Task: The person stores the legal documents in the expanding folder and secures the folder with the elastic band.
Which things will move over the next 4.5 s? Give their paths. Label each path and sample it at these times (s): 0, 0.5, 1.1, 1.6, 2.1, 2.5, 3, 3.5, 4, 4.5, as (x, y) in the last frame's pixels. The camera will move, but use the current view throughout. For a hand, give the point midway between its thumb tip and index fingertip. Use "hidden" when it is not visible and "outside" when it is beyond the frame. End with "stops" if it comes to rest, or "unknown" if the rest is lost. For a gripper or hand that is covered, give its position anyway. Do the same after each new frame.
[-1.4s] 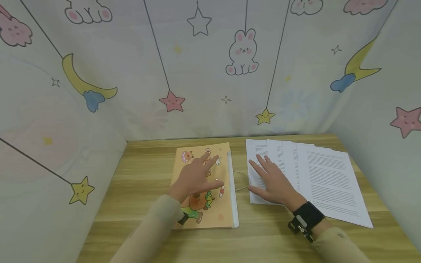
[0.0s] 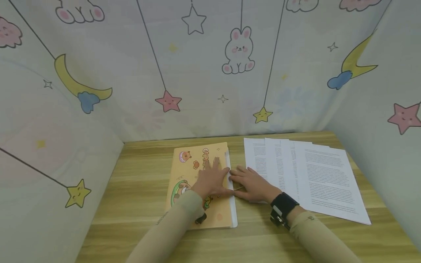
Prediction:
left hand: (228, 179) (228, 180) (227, 178) (226, 175) (221, 170) (218, 167) (215, 164) (211, 162) (207, 161) (202, 160)

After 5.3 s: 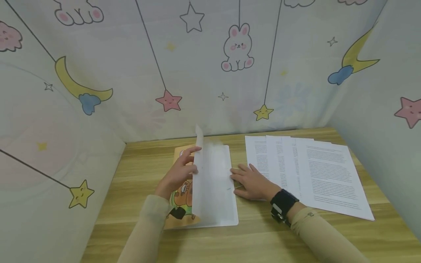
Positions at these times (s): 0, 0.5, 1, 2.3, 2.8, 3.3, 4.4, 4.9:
right hand: (228, 183) (228, 183) (233, 178) (314, 169) (347, 186) (349, 189) (345, 186) (343, 186)

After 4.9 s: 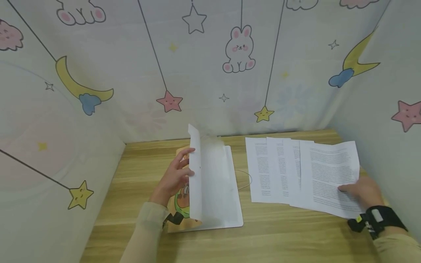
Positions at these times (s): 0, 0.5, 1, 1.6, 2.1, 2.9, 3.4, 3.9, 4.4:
printed white document sheets: (332, 180) (332, 179) (332, 179) (332, 180) (334, 181) (337, 180) (336, 175) (339, 174) (329, 171)
right hand: (343, 188) (344, 188) (343, 187) (343, 185) (348, 189) (354, 182) (356, 177) (358, 176) (348, 175)

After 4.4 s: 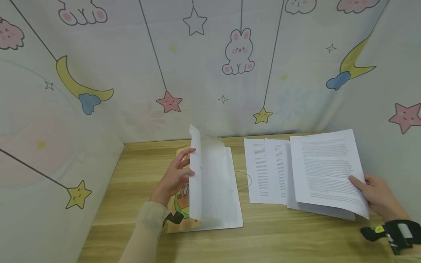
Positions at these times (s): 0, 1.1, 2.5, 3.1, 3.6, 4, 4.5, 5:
printed white document sheets: (326, 172) (306, 162) (274, 159) (256, 163) (245, 167) (241, 169) (236, 169) (233, 170)
right hand: (345, 176) (322, 162) (288, 156) (272, 157) (262, 161) (257, 162) (252, 162) (249, 162)

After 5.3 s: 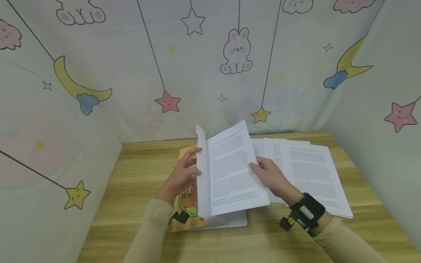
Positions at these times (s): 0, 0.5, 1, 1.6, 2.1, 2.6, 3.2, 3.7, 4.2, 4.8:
printed white document sheets: (230, 169) (225, 170) (223, 170) (221, 171) (220, 170) (221, 170) (224, 169) (221, 170) stops
right hand: (244, 161) (238, 161) (235, 164) (233, 166) (232, 166) (235, 159) (236, 159) (234, 161) stops

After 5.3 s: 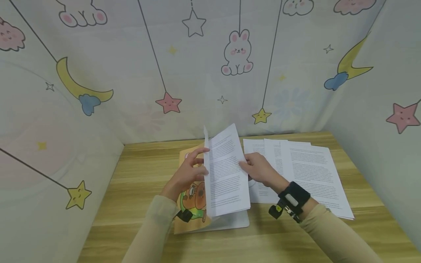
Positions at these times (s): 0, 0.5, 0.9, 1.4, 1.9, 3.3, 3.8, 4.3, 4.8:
right hand: (234, 163) (232, 164) (231, 165) (232, 164) (231, 165) (225, 165) (229, 161) (229, 163) (225, 165)

